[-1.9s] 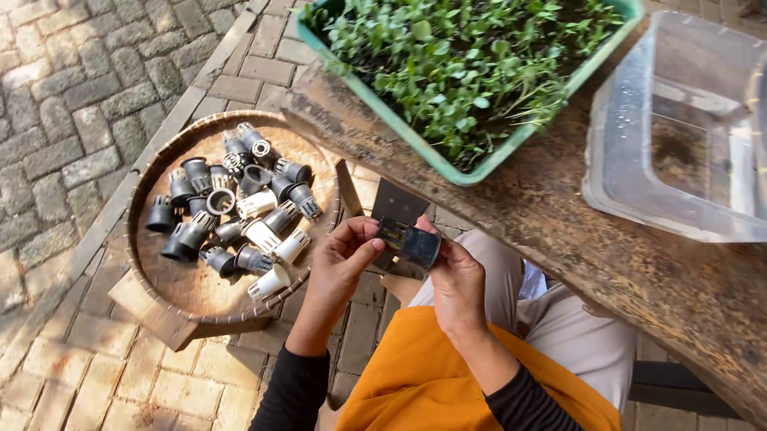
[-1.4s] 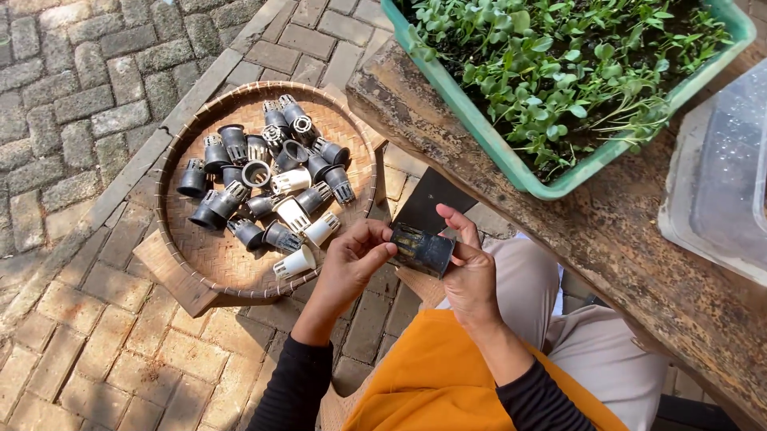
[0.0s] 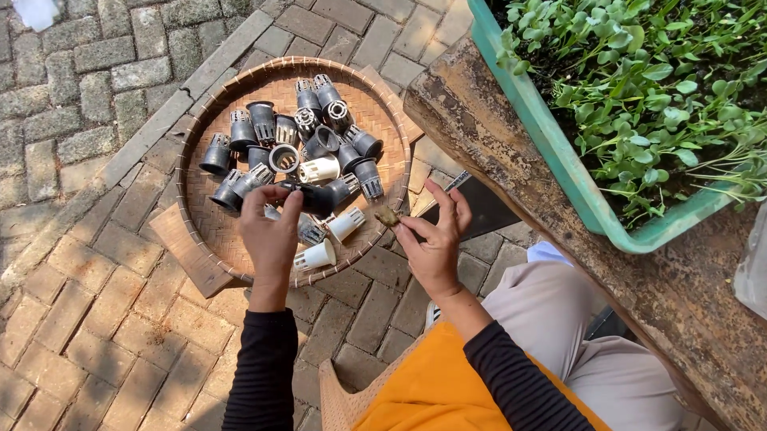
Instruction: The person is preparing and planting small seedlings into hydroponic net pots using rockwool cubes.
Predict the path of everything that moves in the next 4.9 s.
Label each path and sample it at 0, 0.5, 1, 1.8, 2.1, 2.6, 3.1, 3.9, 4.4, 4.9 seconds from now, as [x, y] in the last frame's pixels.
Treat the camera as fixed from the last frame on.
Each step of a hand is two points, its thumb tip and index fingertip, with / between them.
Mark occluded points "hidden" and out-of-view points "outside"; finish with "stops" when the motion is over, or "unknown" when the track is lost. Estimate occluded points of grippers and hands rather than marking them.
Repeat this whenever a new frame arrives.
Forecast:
black plastic net pot: [307, 198] [327, 225] [379, 185] outside outside outside outside stops
small brown rockwool scrap: [386, 217] [399, 213] [417, 208] [417, 208] hidden hidden hidden hidden hidden hidden
left hand: [304, 195]/[299, 197] [301, 207]/[310, 191] [289, 179]/[292, 155] [612, 293]/[623, 266] [590, 277]/[591, 222] [699, 391]/[750, 352] [738, 348]/[738, 304] outside outside outside
right hand: [397, 229]/[398, 223] [391, 221]/[393, 191] [459, 214]/[466, 235] outside outside outside outside outside outside outside

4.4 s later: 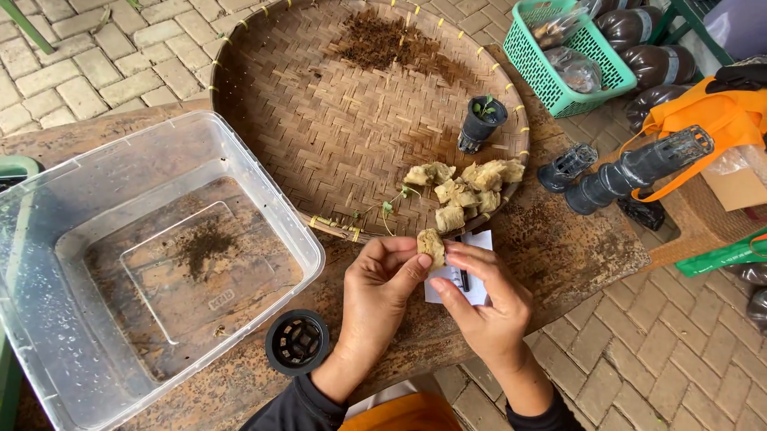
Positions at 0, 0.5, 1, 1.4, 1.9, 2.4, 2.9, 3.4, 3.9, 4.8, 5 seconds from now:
tan rockwool cube: [430, 248] [430, 248] [429, 253] [429, 261] [428, 265] [434, 281] [436, 279] [428, 270] [422, 263] [430, 266] [429, 269]
small green seedling: [387, 211] [387, 211] [387, 211] [387, 211] [387, 211] [387, 211] [378, 215] [382, 205] [431, 240] [460, 235] [462, 235]
left hand: [422, 257]/[419, 244] [421, 264]/[417, 257] [420, 260]/[420, 260] [420, 264]/[419, 267] [419, 267]/[419, 270] [427, 280]/[427, 283] [429, 276]/[429, 282] [421, 269]/[419, 275] [411, 261]/[413, 266] [413, 265]/[410, 271] [411, 266]/[408, 272]
right hand: [436, 279]/[453, 260] [438, 267]/[449, 247] [441, 269]/[449, 252] [441, 264]/[447, 250] [446, 252]/[450, 245] [416, 190]/[402, 184] [382, 202]/[395, 191] [382, 215]/[384, 191] [442, 254]/[451, 217] [459, 250]/[488, 225] [463, 248]/[493, 225]

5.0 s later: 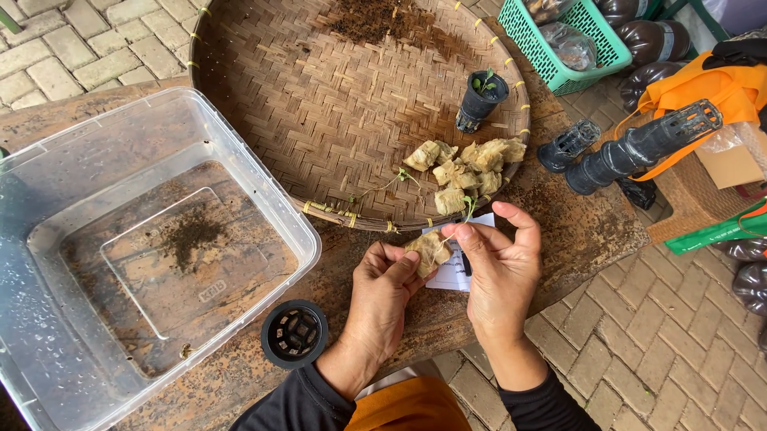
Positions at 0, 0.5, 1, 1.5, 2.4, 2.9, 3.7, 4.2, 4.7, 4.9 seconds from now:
black plastic net pot: [294, 333] [294, 333] [294, 333] [294, 333] [294, 333] [294, 333] [294, 333] [316, 375] [329, 371] [325, 372]
tan rockwool cube: [428, 253] [428, 252] [424, 250] [428, 249] [429, 256] [453, 278] [402, 328] [397, 339] [309, 409] [303, 409]
small green seedling: [465, 217] [463, 225] [456, 223] [455, 220] [464, 224] [484, 249] [427, 285] [421, 295] [353, 364] [344, 380]
left hand: [411, 250]/[408, 256] [414, 250]/[410, 258] [411, 249]/[407, 256] [412, 253]/[403, 241] [433, 256]/[428, 232] [457, 284]/[448, 256] [313, 402]/[247, 389] [303, 395]/[282, 359] [313, 395]/[295, 355] [311, 396]/[295, 353]
right hand: [465, 230]/[494, 207] [450, 249]/[487, 228] [443, 245]/[481, 221] [445, 239]/[472, 209] [454, 248]/[477, 203] [467, 295]/[495, 222] [415, 329]/[426, 251] [412, 338]/[427, 262] [339, 396]/[333, 382] [329, 394]/[324, 408]

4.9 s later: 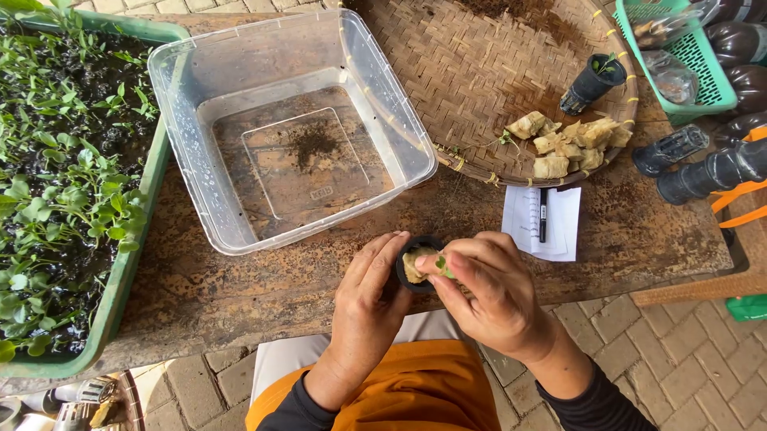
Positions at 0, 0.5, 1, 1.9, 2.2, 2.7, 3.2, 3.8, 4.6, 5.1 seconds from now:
black plastic net pot: [418, 265] [419, 272] [425, 274] [427, 277] [429, 277] [431, 278] [432, 281] [438, 275] [434, 281] [433, 279]
small green seedling: [443, 265] [420, 263] [450, 279] [428, 263] [431, 262] [433, 261] [428, 261] [441, 255] [434, 276] [426, 274]
left hand: [402, 282]/[402, 234] [403, 280]/[406, 239] [403, 281]/[410, 238] [409, 284]/[413, 240] [404, 284]/[413, 242] [407, 286]/[416, 243] [410, 287]/[417, 244] stops
right hand: [428, 272]/[451, 250] [414, 282]/[425, 237] [433, 283]/[454, 226] [419, 276]/[432, 211] [456, 285]/[473, 255] [438, 319]/[434, 284] [426, 314]/[429, 285] [436, 328]/[432, 287] [472, 323]/[453, 287] [454, 303]/[436, 265]

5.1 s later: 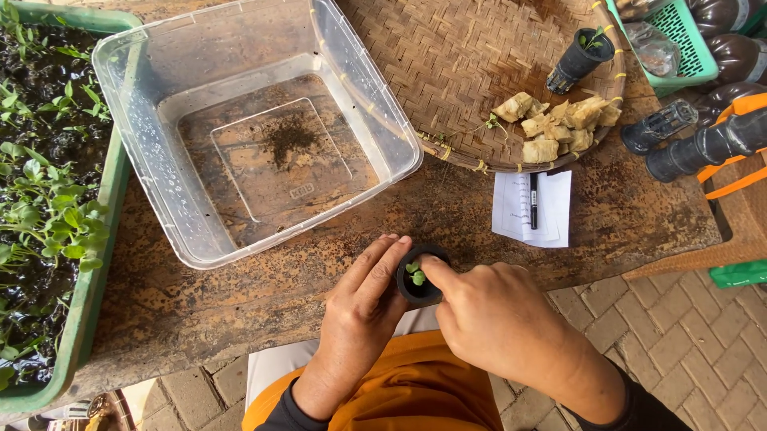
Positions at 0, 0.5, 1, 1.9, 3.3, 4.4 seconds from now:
black plastic net pot: [422, 277] [425, 277] [425, 277] [477, 226] [525, 58] [525, 58]
small green seedling: [415, 273] [417, 272] [420, 273] [483, 222] [533, 44] [533, 44]
tan rockwool cube: [581, 114] [581, 114] [581, 114] [581, 114] [581, 114] [606, 106]
left hand: [403, 286]/[405, 240] [407, 286]/[406, 240] [405, 286]/[405, 238] [471, 257]/[471, 193] [533, 67]/[537, 43] [524, 167]/[532, 123]
right hand: [445, 298]/[425, 260] [463, 308]/[438, 277] [455, 299]/[429, 270] [589, 247]/[609, 217] [592, 166]/[601, 148] [605, 124]/[625, 73]

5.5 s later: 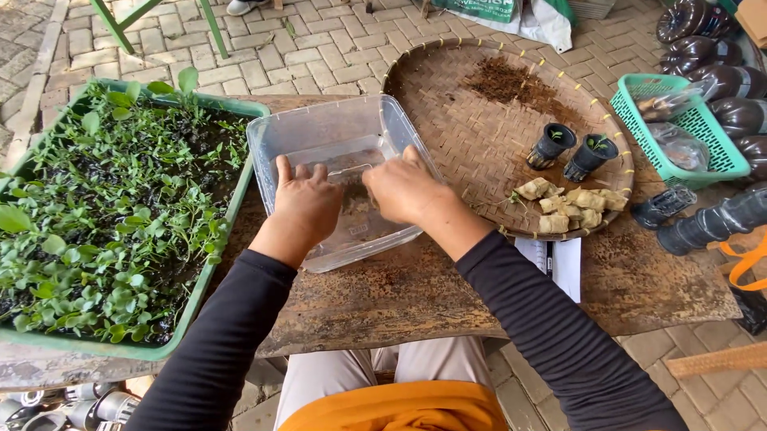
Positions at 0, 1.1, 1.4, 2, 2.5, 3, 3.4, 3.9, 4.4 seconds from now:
tan rockwool cube: hidden [367, 141] [369, 144] [432, 200] [456, 261] [453, 262] [458, 264] [458, 262] [455, 270]
left hand: [325, 204]/[328, 201] [365, 151]/[361, 140] [361, 151]/[355, 143] [430, 215]/[424, 185] [458, 264]/[456, 263] [456, 260]/[453, 254] [464, 263]/[459, 257] [456, 264]/[458, 260] [454, 262]/[451, 257]
right hand: [389, 197]/[383, 203] [367, 153]/[373, 131] [381, 151]/[379, 146] [435, 217]/[447, 182] [472, 270]/[477, 253] [471, 267]/[481, 249] [470, 266]/[483, 248] [475, 262]/[484, 255] [554, 186]/[552, 185]

